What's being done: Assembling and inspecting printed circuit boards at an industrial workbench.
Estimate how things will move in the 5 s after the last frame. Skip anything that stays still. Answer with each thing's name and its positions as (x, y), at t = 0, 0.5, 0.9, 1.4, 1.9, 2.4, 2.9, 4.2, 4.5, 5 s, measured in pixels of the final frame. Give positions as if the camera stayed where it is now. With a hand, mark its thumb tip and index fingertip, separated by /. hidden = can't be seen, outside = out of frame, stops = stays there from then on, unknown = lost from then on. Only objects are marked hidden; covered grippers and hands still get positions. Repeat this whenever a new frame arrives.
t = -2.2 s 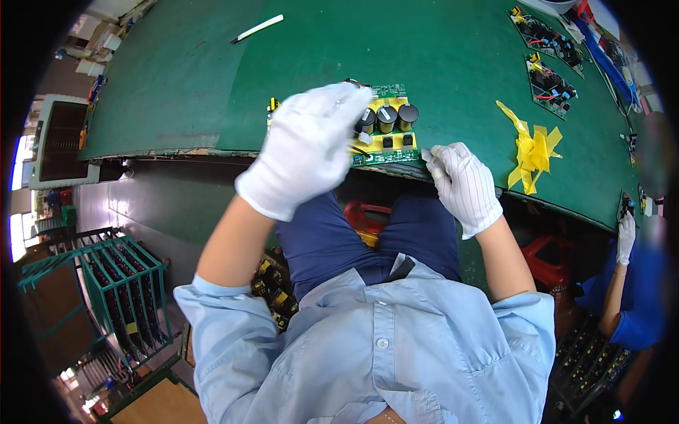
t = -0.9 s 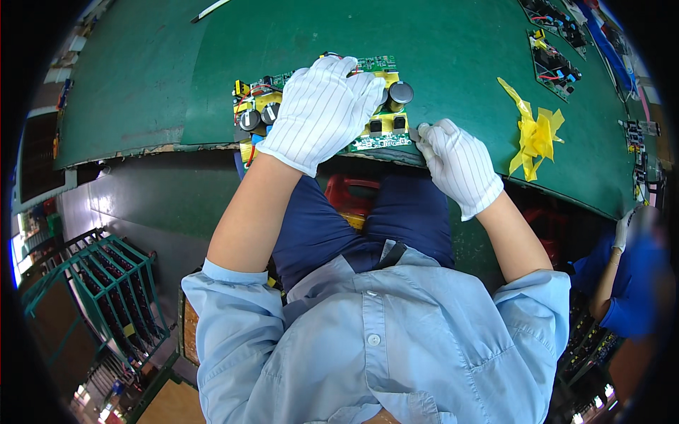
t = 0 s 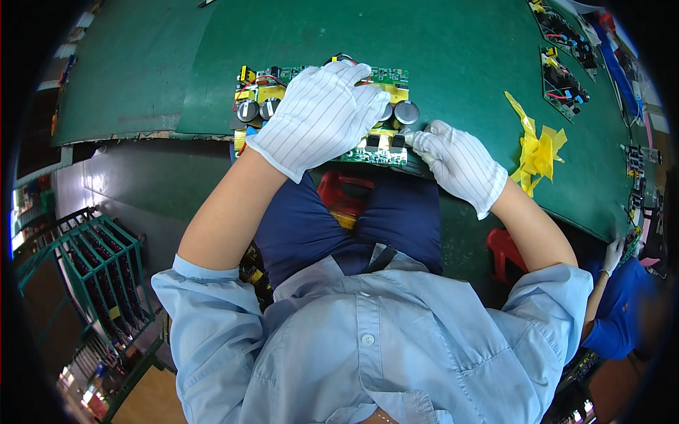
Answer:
green circuit board with black capacitors: (373, 117) (370, 116) (372, 117) (381, 113) (370, 115) (365, 105) (362, 91) (371, 88) (361, 89) (366, 95)
green circuit board with black capacitors: (267, 108) (264, 110) (267, 109) (271, 107) (269, 107) (270, 103) (279, 110) (282, 108) (282, 110) (287, 120)
long yellow tape strip: (382, 135) (382, 135) (373, 136) (348, 151) (340, 148) (333, 138) (321, 103) (317, 122) (301, 121) (257, 136)
left hand: (371, 111)/(371, 92) (369, 112)/(370, 91) (378, 106)/(374, 89) (382, 96)/(386, 71) (357, 80)/(379, 61) (339, 148)/(317, 116) (355, 152)/(342, 144) (306, 131)/(291, 142) (327, 153)/(310, 167) (338, 169)/(334, 163)
right hand: (425, 156)/(404, 138) (413, 145)/(397, 139) (424, 150)/(400, 123) (421, 141)/(396, 109) (422, 132)/(398, 106) (412, 124)/(382, 93) (394, 89)/(363, 61) (401, 124)/(381, 87) (382, 100)/(346, 69) (375, 86)/(313, 55)

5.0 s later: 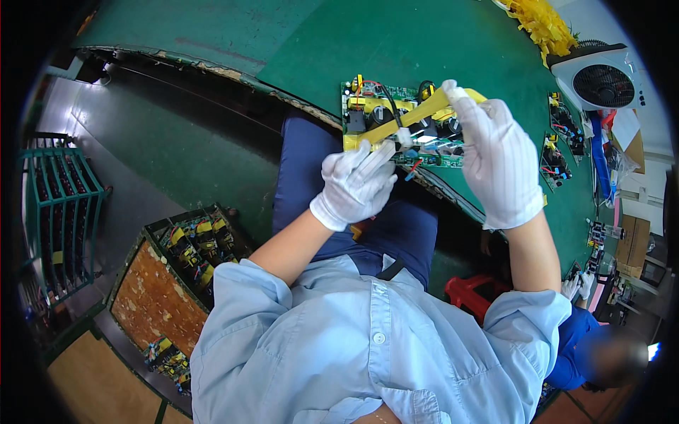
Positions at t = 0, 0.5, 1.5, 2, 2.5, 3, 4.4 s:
green circuit board with black capacitors: (433, 127) (450, 133) (465, 138) (460, 138) (450, 131) (431, 165) (462, 99)
green circuit board with black capacitors: (371, 119) (379, 125) (399, 133) (398, 129) (377, 121) (381, 105) (419, 76)
small metal blade: hidden hidden hidden hidden (479, 248) (473, 206) (473, 72)
long yellow tape strip: (408, 117) (561, 194) (552, 139) (552, 229) (550, 222) (550, 222) hidden
left hand: (385, 178)/(389, 170) (374, 184)/(388, 165) (365, 175)/(382, 155) (375, 162)/(393, 143) (440, 132)/(439, 106) (406, 158)/(429, 140) (460, 76)/(450, 53)
right hand: (473, 126)/(450, 86) (561, 212)/(567, 192) (562, 146)/(559, 122) (518, 240)/(533, 225) (475, 259)/(502, 235) (465, 219)/(482, 205) (464, 77)/(479, 85)

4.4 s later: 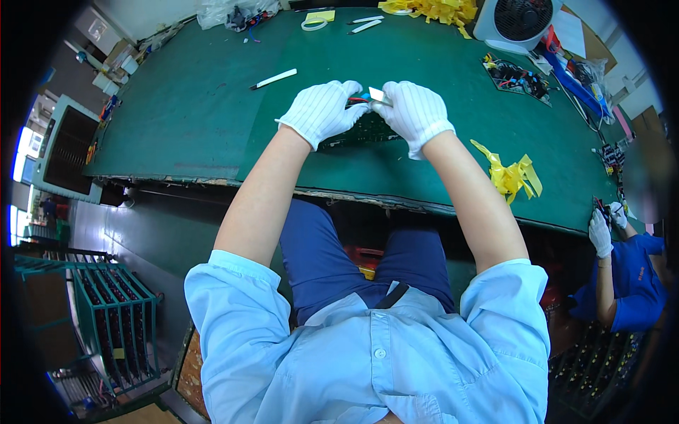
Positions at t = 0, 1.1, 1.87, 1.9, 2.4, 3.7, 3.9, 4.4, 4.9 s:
green circuit board with black capacitors: (384, 122) (389, 121) (426, 117) (423, 128) (419, 166) (414, 173) (416, 172) (419, 170) (426, 163)
green circuit board with black capacitors: (337, 127) (347, 122) (311, 86) (309, 95) (306, 130) stops
small metal blade: (377, 95) (379, 97) (412, 118) (404, 132) (455, 182) (433, 180) hidden hidden hidden
short yellow tape strip: (431, 159) (431, 159) (431, 159) (431, 159) (431, 159) (431, 159) (434, 165) (450, 158) (466, 152)
left hand: (366, 107)/(353, 93) (363, 102)/(343, 99) (339, 103)/(330, 76) (336, 113)/(327, 87) (386, 158)/(392, 143) (420, 158)/(421, 153) (420, 155)/(432, 141) (420, 142)/(431, 108) (424, 167)/(404, 106)
right hand: (371, 105)/(390, 102) (385, 107)/(393, 104) (426, 117)/(428, 118) (413, 132)/(417, 132) (452, 195)/(458, 184) (438, 194)/(439, 178) (440, 190)/(431, 169) (438, 169)/(430, 164) (500, 177)/(486, 156)

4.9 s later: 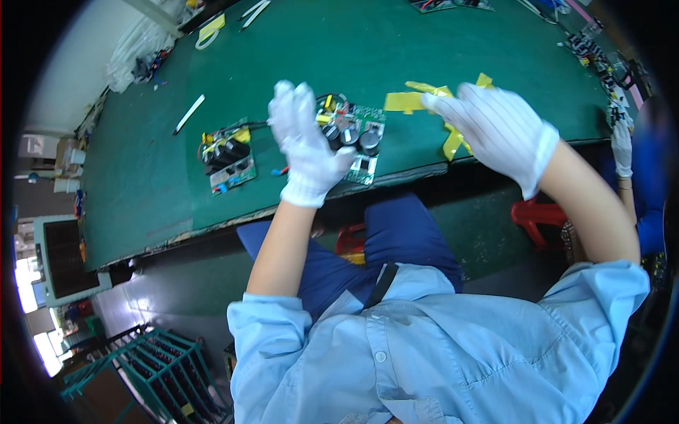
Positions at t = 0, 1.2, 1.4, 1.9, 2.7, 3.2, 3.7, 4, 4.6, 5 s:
green circuit board with black capacitors: (354, 140) (425, 42) (481, 46) (491, 52) stops
green circuit board with black capacitors: (228, 157) (228, 157) (228, 157) (228, 157) (311, 167) (318, 169) (320, 169) (319, 169) (321, 164) (319, 163)
small metal blade: hidden hidden (482, 224) (439, 223) (375, 166) (342, 164) (342, 163) (341, 164) hidden hidden
short yellow tape strip: (405, 102) (490, 111) (490, 111) (490, 111) hidden hidden hidden hidden hidden hidden
short yellow tape strip: (233, 138) (233, 138) (233, 138) (233, 138) (233, 138) (233, 138) (233, 138) (233, 138) (318, 148) (311, 147)
left hand: (360, 141)/(306, 87) (417, 49)/(414, 33) (471, 43)/(466, 28) (228, 109)/(216, 95) (315, 170)/(309, 145) (305, 139)/(311, 128) (303, 147)/(314, 127) (307, 147)/(314, 127) (294, 146)/(307, 106) (294, 152)/(274, 104)
right hand: (455, 118)/(428, 99) (483, 214)/(507, 178) (476, 231)/(496, 201) (444, 235)/(445, 209) (389, 177)/(385, 162) (357, 170)/(357, 163) (363, 169)/(360, 162) (362, 170)/(359, 163) (351, 153)/(329, 148) (346, 152)/(332, 146)

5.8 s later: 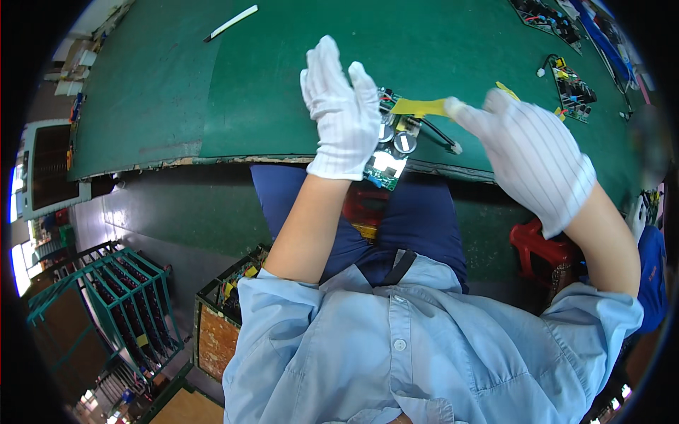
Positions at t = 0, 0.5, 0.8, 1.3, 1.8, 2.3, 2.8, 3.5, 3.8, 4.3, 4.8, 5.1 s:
green circuit board with black capacitors: (390, 140) (371, 137) (364, 130) (560, 70) (506, 25) (579, 78) (600, 171) stops
small metal blade: hidden hidden hidden hidden hidden hidden hidden (532, 179) (542, 204) hidden hidden hidden
short yellow tape strip: (420, 107) (549, 166) (541, 183) (564, 206) (536, 145) (545, 150) hidden hidden hidden hidden hidden hidden
small clump of yellow tape: (542, 142) (542, 142) (542, 142) (542, 142) (521, 140) (532, 142) (523, 128) (536, 150) (542, 146) stops
large green circuit board panel: hidden hidden hidden hidden hidden hidden hidden hidden hidden (301, 396) (301, 396) (312, 388)
left hand: (365, 72)/(327, 43) (338, 139)/(366, 112) (329, 126)/(350, 105) (541, 53)/(532, 33) (503, 11)/outside (580, 64)/(560, 47) (603, 168)/(593, 152) (532, 139)/(522, 124) (502, 126)/(492, 79) (283, 310)/(265, 318) (323, 362)/(317, 373) (340, 361)/(315, 364)
right hand: (497, 143)/(478, 119) (556, 188)/(556, 160) (534, 209)/(548, 176) (540, 228)/(567, 207) (528, 172)/(531, 141) (529, 178)/(543, 148) (509, 176)/(506, 171) (528, 189)/(558, 163) (536, 215)/(561, 190) (401, 172)/(381, 136) (329, 211)/(295, 182) (363, 204)/(336, 174)

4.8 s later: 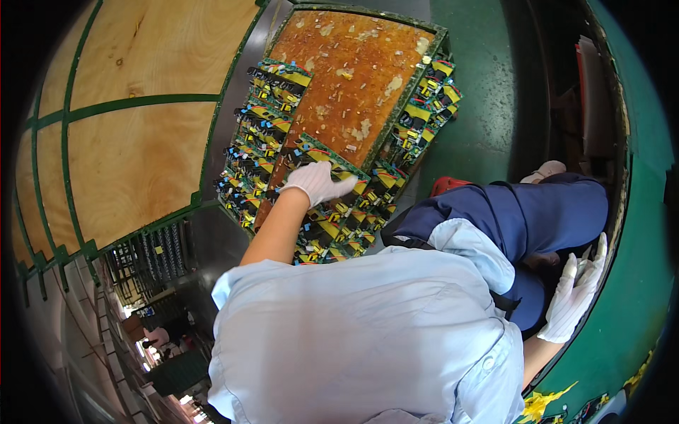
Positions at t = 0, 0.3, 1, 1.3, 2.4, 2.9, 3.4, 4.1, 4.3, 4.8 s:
small metal blade: hidden hidden hidden hidden (576, 321) (576, 307) (575, 309) (587, 307) stops
large green circuit board panel: (324, 175) (330, 183) (321, 173) (322, 172) (614, 254) (605, 276) (606, 281) (617, 304) (617, 306) (614, 295)
left hand: (347, 179)/(318, 165) (340, 194)/(330, 161) (294, 135)/(288, 149) (314, 134)/(310, 152) (588, 190)/(591, 204) (582, 216)/(580, 236) (585, 221)/(581, 246) (597, 249)/(594, 268) (598, 250)/(595, 268) (592, 236)/(589, 263)
right hand: (575, 257)/(601, 234) (559, 273)/(582, 253) (556, 278)/(574, 258) (551, 281)/(568, 264) (568, 323)/(584, 322) (562, 312)/(579, 312) (561, 313)/(579, 315) (574, 315)/(596, 316) (578, 313)/(601, 315) (578, 314)/(604, 318)

